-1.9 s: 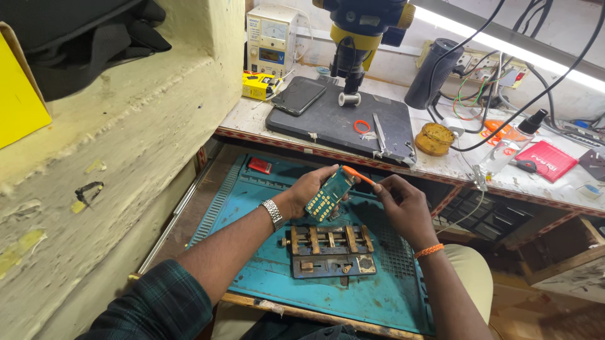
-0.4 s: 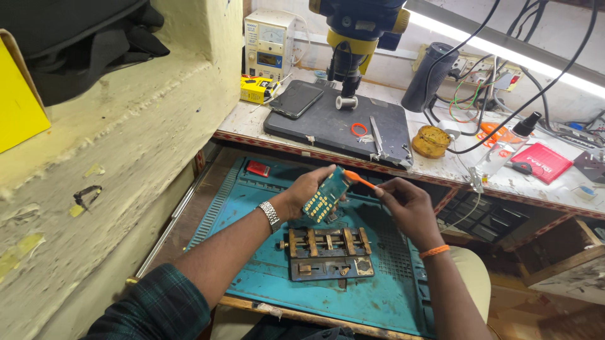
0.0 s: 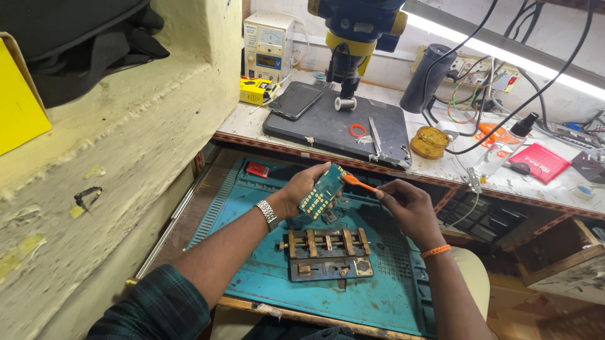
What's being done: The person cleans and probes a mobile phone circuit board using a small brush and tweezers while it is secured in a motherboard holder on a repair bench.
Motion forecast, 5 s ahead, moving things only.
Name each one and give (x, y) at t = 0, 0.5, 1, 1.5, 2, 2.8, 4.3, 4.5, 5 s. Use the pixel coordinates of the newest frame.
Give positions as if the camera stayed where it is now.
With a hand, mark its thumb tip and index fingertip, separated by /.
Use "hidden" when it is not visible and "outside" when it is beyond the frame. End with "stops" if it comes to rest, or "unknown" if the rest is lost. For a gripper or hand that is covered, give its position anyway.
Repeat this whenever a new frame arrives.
green phone circuit board: (323, 192) (327, 201) (324, 198) (313, 184) (313, 182) (311, 182) (276, 196) (252, 200) (245, 191)
orange and blue toothbrush: (376, 191) (358, 203) (363, 199) (333, 174) (340, 173) (341, 181) (311, 184) (289, 187) (284, 183)
left hand: (327, 162)/(345, 180) (334, 171)/(352, 189) (333, 170)/(353, 187) (317, 153)/(335, 162) (318, 152)/(335, 166) (318, 154)/(334, 168) (286, 174)/(299, 178) (263, 181)/(276, 181) (257, 175)/(267, 171)
right hand: (377, 193)/(378, 193) (357, 205)/(358, 202) (361, 202)/(361, 198) (332, 178)/(333, 171) (337, 173)/(340, 171) (337, 185)/(337, 181) (307, 188)/(312, 183) (286, 192)/(291, 184) (284, 187)/(286, 179)

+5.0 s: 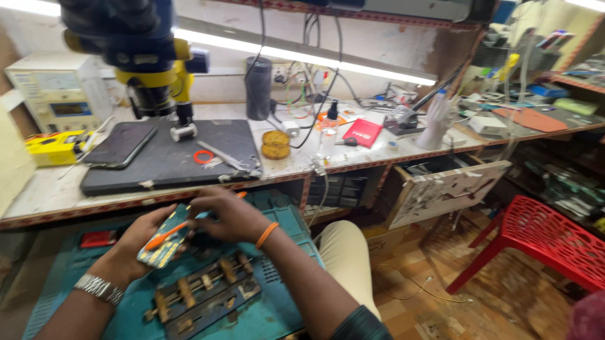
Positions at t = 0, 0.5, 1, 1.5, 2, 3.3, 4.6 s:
green phone circuit board: (167, 237) (264, 210) (261, 211) (261, 208) (262, 208) (256, 211) (267, 215)
orange and blue toothbrush: (192, 221) (289, 196) (283, 202) (293, 195) (286, 207) (303, 195) (310, 231)
clear spray bottle with black nozzle: (328, 130) (328, 130) (328, 130) (328, 130) (328, 130) (328, 130) (412, 131)
left hand: (176, 217)/(189, 210) (267, 185)/(283, 193) (265, 187)/(280, 193) (262, 182)/(278, 192) (263, 187)/(278, 192) (264, 186)/(282, 201) (269, 186)/(288, 199)
right hand: (192, 225)/(194, 216) (287, 201)/(288, 196) (284, 202)/(288, 199) (290, 201)/(292, 198) (284, 214)/(285, 207) (300, 200)/(302, 195) (414, 126)/(463, 102)

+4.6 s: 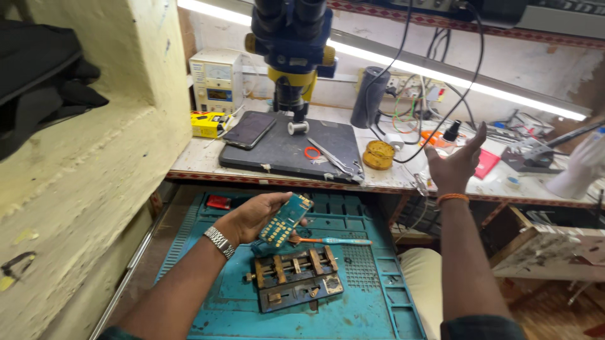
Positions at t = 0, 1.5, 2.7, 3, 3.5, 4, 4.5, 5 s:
green phone circuit board: (285, 220) (282, 215) (277, 217) (276, 218) (277, 218) (274, 221) stops
clear spray bottle with black nozzle: (443, 151) (309, 237) (304, 239) (304, 239) (335, 210) (452, 156) (456, 153) (441, 158)
left hand: (290, 192)/(307, 206) (283, 191)/(292, 196) (278, 183)/(301, 200) (278, 182)/(301, 200) (279, 184)/(300, 201) (280, 184)/(300, 204) stops
right hand: (437, 145)/(491, 126) (293, 235)/(290, 208) (287, 240)/(284, 213) (291, 239)/(286, 209) (322, 211)/(332, 177) (448, 142)/(477, 128) (435, 159)/(475, 137) (332, 233)/(331, 227)

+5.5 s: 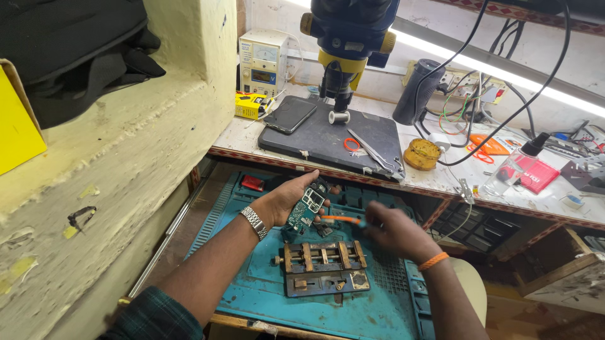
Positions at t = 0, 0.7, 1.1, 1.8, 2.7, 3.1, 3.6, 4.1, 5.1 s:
green phone circuit board: (308, 206) (313, 207) (317, 204) (321, 200) stops
orange and blue toothbrush: (361, 222) (356, 212) (357, 209) (365, 206) (370, 201) (361, 202) (369, 201) (363, 198) (369, 202)
left hand: (315, 170)/(335, 191) (323, 171)/(345, 195) (321, 169)/(344, 190) (320, 166)/(345, 180) (319, 167)/(345, 178) (323, 167)/(349, 179) (319, 165)/(346, 176) (322, 165)/(347, 177) (314, 162)/(342, 172)
right hand: (365, 232)/(367, 222) (351, 213)/(356, 212) (353, 210)/(359, 209) (358, 206)/(363, 206) (364, 200)/(371, 202) stops

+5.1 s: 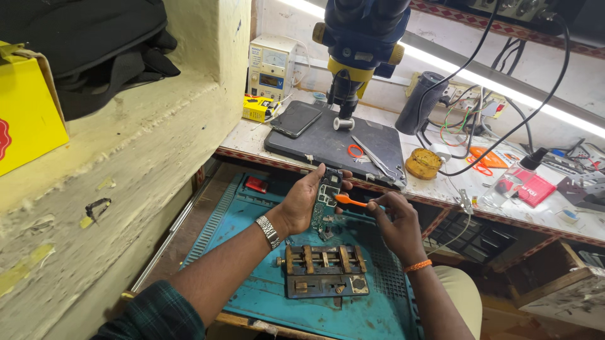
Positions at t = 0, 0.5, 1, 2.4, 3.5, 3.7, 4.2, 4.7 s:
green phone circuit board: (326, 199) (329, 200) (326, 196) (321, 190) (320, 188) (319, 188) (323, 191) (323, 192)
orange and blue toothbrush: (373, 206) (361, 211) (367, 210) (354, 212) (357, 212) (363, 210) (355, 213) (359, 211)
left hand: (320, 165)/(347, 176) (321, 165)/(351, 178) (312, 158)/(345, 167) (303, 153)/(336, 161) (302, 154)/(334, 159) (299, 154)/(332, 158) (306, 155)/(341, 163) (306, 157)/(341, 164)
right hand: (366, 204)/(373, 207) (358, 209)/(367, 209) (359, 208)/(366, 209) stops

